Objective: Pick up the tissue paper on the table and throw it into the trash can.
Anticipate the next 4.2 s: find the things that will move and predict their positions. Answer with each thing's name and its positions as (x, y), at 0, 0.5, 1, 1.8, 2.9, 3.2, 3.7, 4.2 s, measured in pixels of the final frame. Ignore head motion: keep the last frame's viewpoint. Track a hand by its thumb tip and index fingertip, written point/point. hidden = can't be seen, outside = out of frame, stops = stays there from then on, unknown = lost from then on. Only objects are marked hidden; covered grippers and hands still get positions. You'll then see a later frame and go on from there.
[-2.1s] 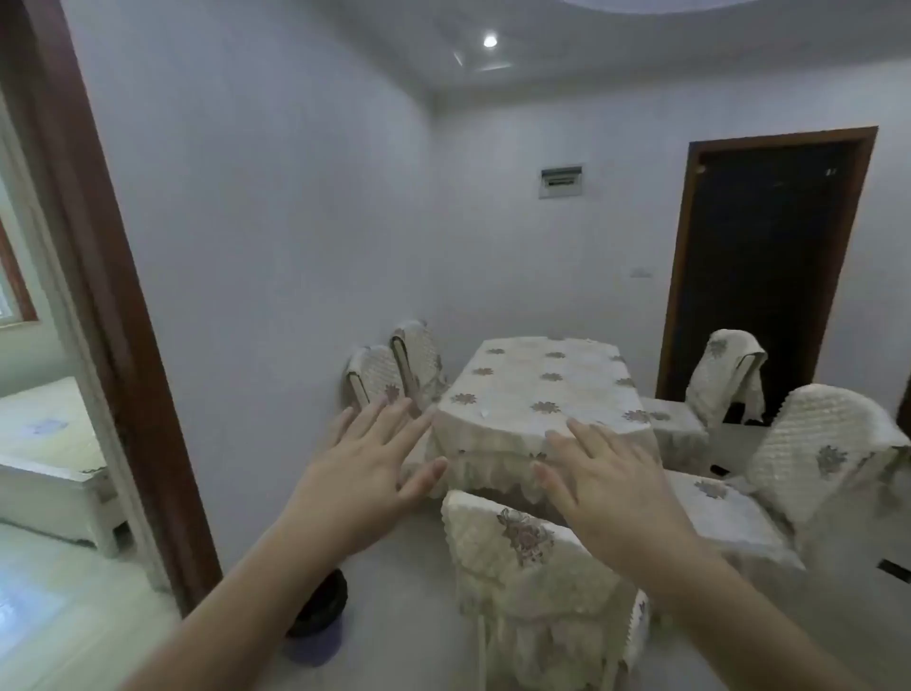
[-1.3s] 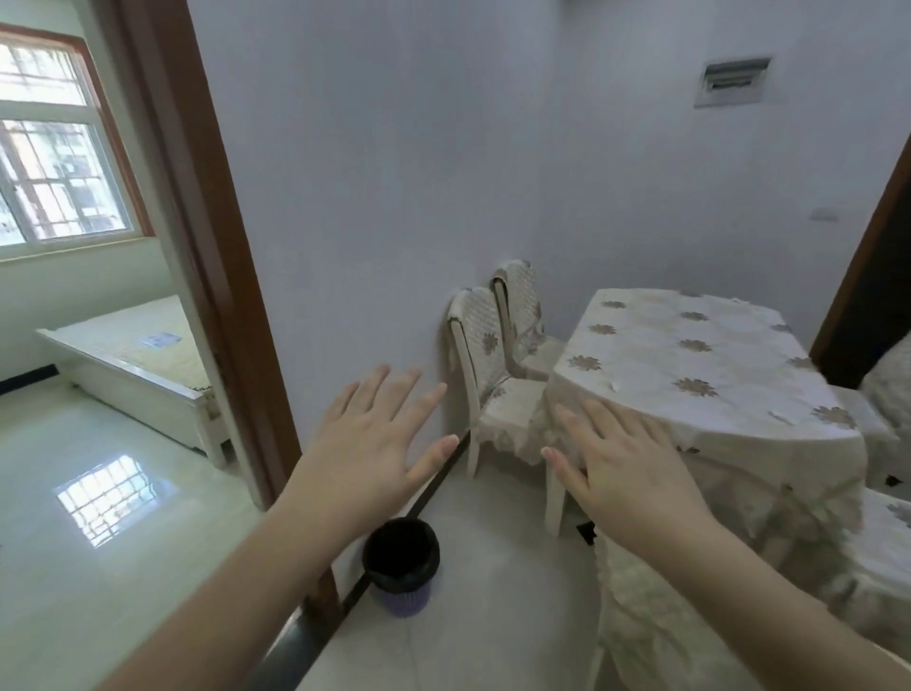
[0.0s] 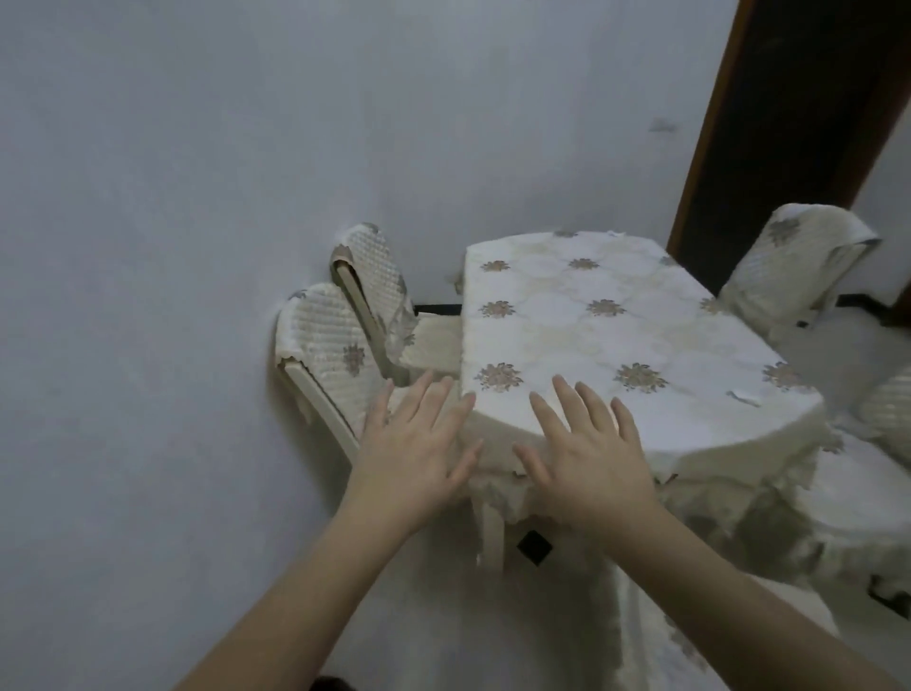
white tissue piece: (554, 412) (554, 412) (554, 412) (555, 414) hidden hidden (649, 341) (642, 350)
crumpled white tissue piece: (743, 398) (743, 398) (743, 398) (743, 398) hidden hidden (722, 381) (682, 404)
left hand: (478, 439)/(464, 401) (533, 381)/(537, 354) (553, 391)/(556, 379) (537, 416)/(544, 410) (652, 333)/(656, 341) (651, 342)/(659, 351) (658, 330)/(667, 340) (657, 339)/(664, 348)
right hand: (519, 443)/(538, 409) (567, 379)/(596, 354) (590, 374)/(607, 367) (583, 382)/(602, 376) (736, 397)/(740, 391) (741, 400)/(743, 402) (719, 367)/(717, 366) (699, 384)/(694, 387)

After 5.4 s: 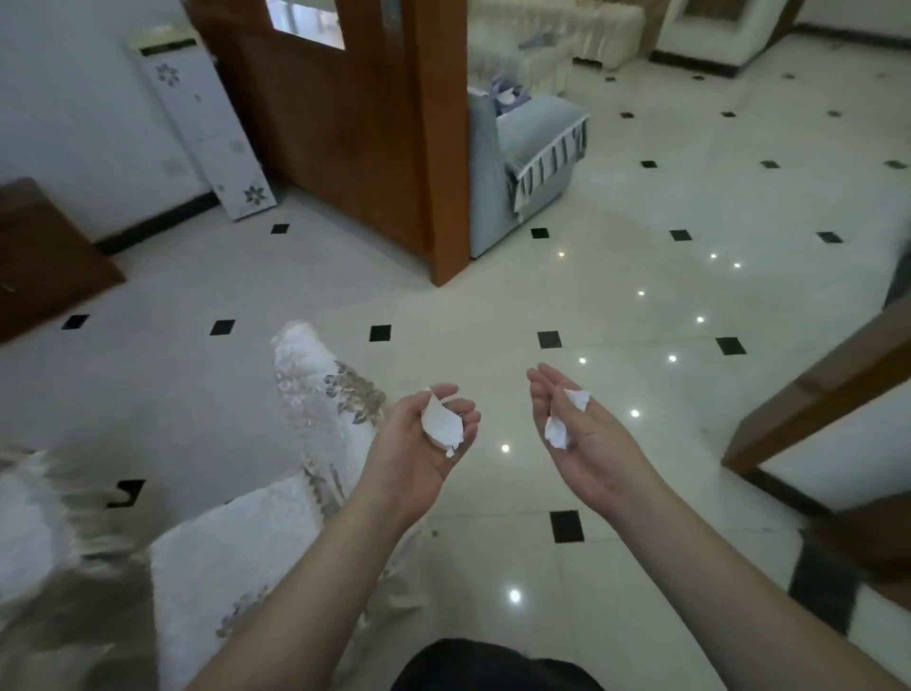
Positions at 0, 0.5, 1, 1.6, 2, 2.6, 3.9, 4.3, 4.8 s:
white tissue piece: (441, 425) (510, 342) (559, 286) (503, 233) (377, 209) (231, 198) outside outside outside
crumpled white tissue piece: (559, 426) (629, 346) (686, 273) (610, 195) (449, 164) (289, 143) outside outside outside
left hand: (437, 395)/(456, 393) (513, 319)/(530, 314) (566, 269)/(574, 264) (503, 219)/(508, 216) (369, 196)/(379, 186) (218, 184)/(223, 177) outside outside outside
right hand: (554, 387)/(539, 371) (622, 321)/(610, 319) (677, 262)/(660, 263) (595, 195)/(577, 197) (441, 165)/(424, 169) (283, 151)/(269, 159) outside outside outside

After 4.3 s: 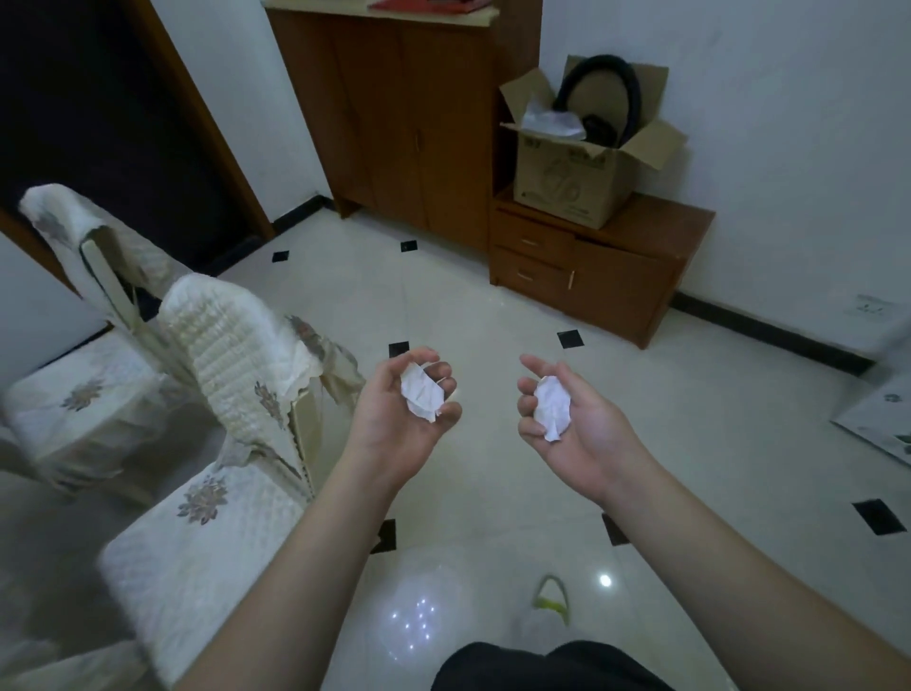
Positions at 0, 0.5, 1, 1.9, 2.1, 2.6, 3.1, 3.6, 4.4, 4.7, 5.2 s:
white tissue piece: (421, 392) (415, 267) (332, 207) (274, 161) (243, 163) (162, 144) (135, 114) (91, 119) (7, 132) outside outside
crumpled white tissue piece: (552, 407) (517, 258) (414, 196) (333, 134) (297, 133) (217, 121) (185, 100) (135, 105) (53, 119) (14, 125) outside
left hand: (429, 363)/(438, 362) (414, 247)/(424, 243) (331, 190)/(340, 186) (267, 154)/(272, 146) (235, 156)/(239, 150) (153, 136)/(159, 131) (127, 108)/(133, 103) (81, 114)/(88, 108) outside/(6, 128) outside outside
right hand: (549, 365)/(515, 363) (509, 232)/(489, 234) (404, 176)/(388, 183) (321, 122)/(310, 127) (284, 122)/(273, 128) (203, 111)/(194, 118) (172, 92)/(165, 98) (121, 99)/(113, 102) (37, 115)/(31, 119) outside outside

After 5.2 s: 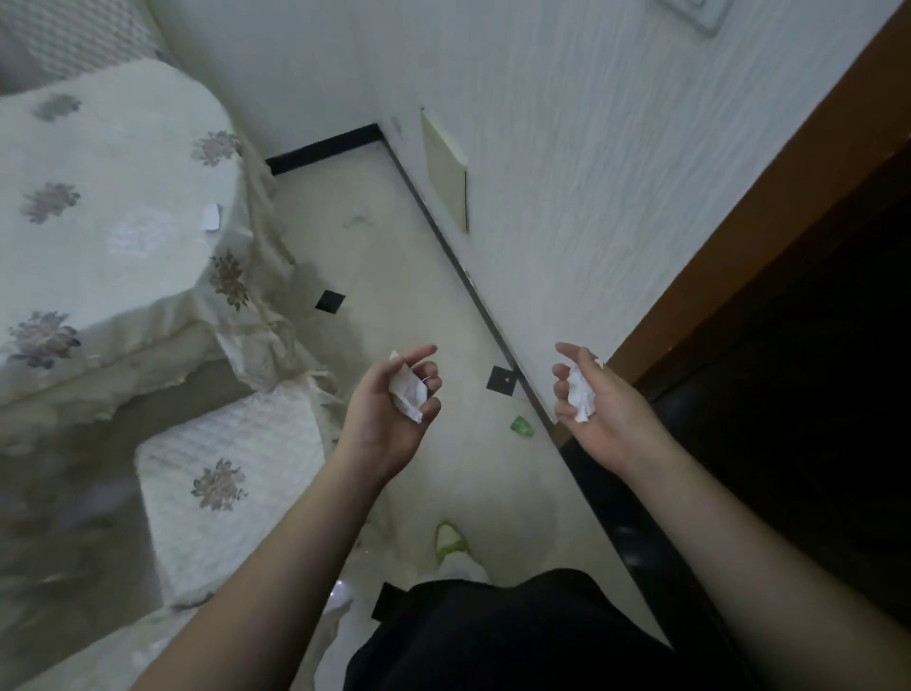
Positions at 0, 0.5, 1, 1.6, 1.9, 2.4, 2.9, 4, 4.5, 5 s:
white tissue piece: (407, 389) (447, 315) (450, 344) (456, 402) (453, 413) (464, 424) (408, 386) (281, 184) (190, 184) hidden
crumpled white tissue piece: (581, 393) (554, 328) (525, 350) hidden hidden hidden hidden hidden hidden hidden
green wrapper: (521, 426) (521, 426) (521, 426) (521, 426) (515, 433) (516, 419) (482, 381) (410, 162) (294, 136) (254, 128)
left hand: (410, 361)/(438, 353) (451, 298)/(469, 291) (453, 330)/(464, 325) (456, 393)/(466, 387) (453, 404)/(464, 399) (463, 415)/(473, 407) (403, 372)/(415, 361) (276, 161)/(290, 160) (181, 158)/(194, 162) (210, 195)/(191, 200)
right hand: (576, 350)/(552, 348) (547, 296)/(526, 304) (510, 349)/(507, 345) (511, 422)/(517, 407) (518, 433)/(517, 421) (515, 417)/(521, 425) (459, 365)/(463, 374) (387, 123)/(386, 142) (267, 116)/(269, 123) (228, 107)/(229, 115)

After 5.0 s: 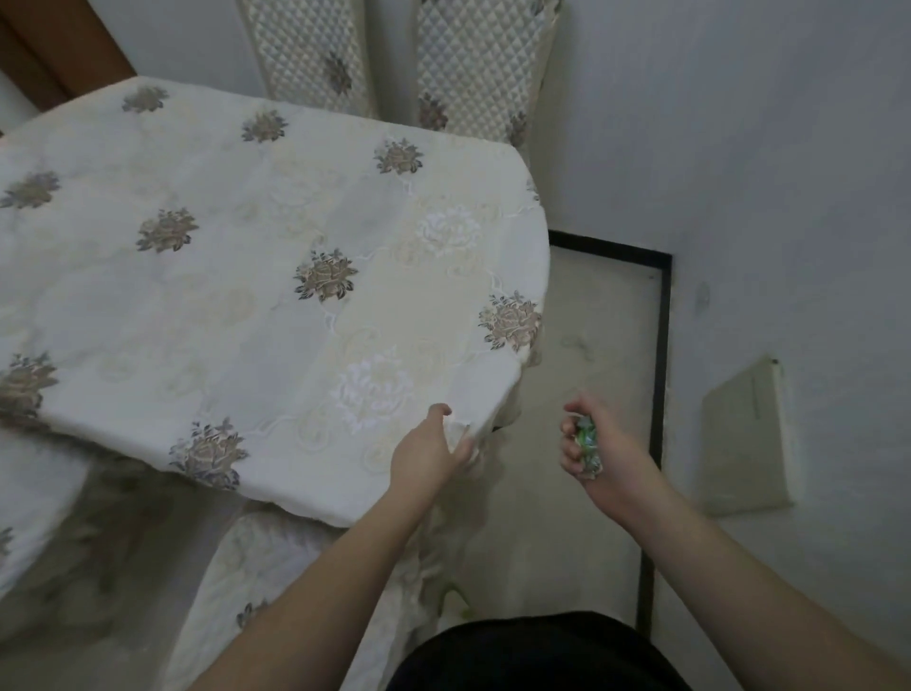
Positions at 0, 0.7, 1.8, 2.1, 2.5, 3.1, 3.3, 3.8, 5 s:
small white tissue piece: (455, 430) (508, 319) (673, 191) (671, 185) (638, 230) (590, 333) (589, 338) (585, 351) (625, 172)
green wrapper: (587, 443) (665, 300) (764, 233) (752, 205) (686, 229) (632, 310) (622, 321) (622, 334) (665, 226)
clear plastic wrapper: (575, 346) (575, 346) (575, 346) (575, 346) (575, 346) (575, 346) (575, 346) (575, 346) (635, 194)
left hand: (469, 431)/(445, 412) (527, 306)/(527, 333) (687, 171)/(696, 178) (690, 171)/(690, 173) (654, 225)/(647, 228) (592, 330)/(589, 324) (590, 338)/(590, 333) (592, 352)/(586, 341) (628, 166)/(630, 164)
right hand: (573, 394)/(568, 410) (642, 271)/(640, 281) (765, 210)/(752, 217) (752, 187)/(740, 192) (693, 216)/(681, 220) (641, 298)/(631, 304) (633, 309)/(622, 315) (631, 321)/(621, 327) (668, 213)/(656, 222)

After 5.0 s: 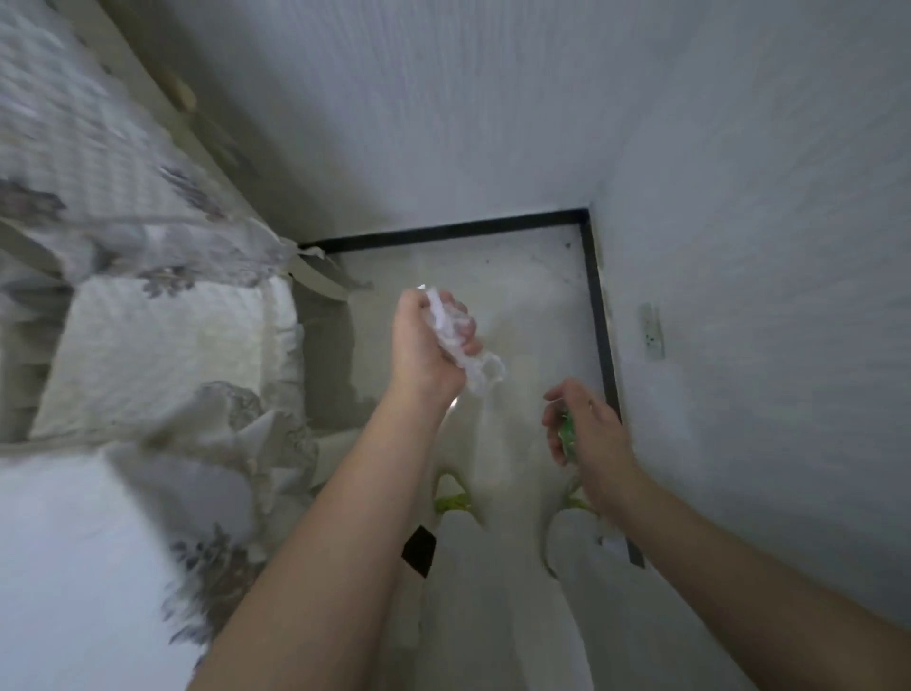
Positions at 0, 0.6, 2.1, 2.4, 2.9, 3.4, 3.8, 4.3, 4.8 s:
small white tissue piece: (440, 313) (336, 209) outside outside hidden hidden hidden hidden hidden
green wrapper: (567, 435) (718, 631) hidden outside outside hidden hidden hidden hidden
clear plastic wrapper: (480, 368) (525, 356) outside hidden hidden hidden hidden hidden hidden
left hand: (441, 298)/(441, 312) (158, 34)/(320, 15) outside unknown
right hand: (565, 381)/(544, 404) (650, 448)/(562, 480) unknown

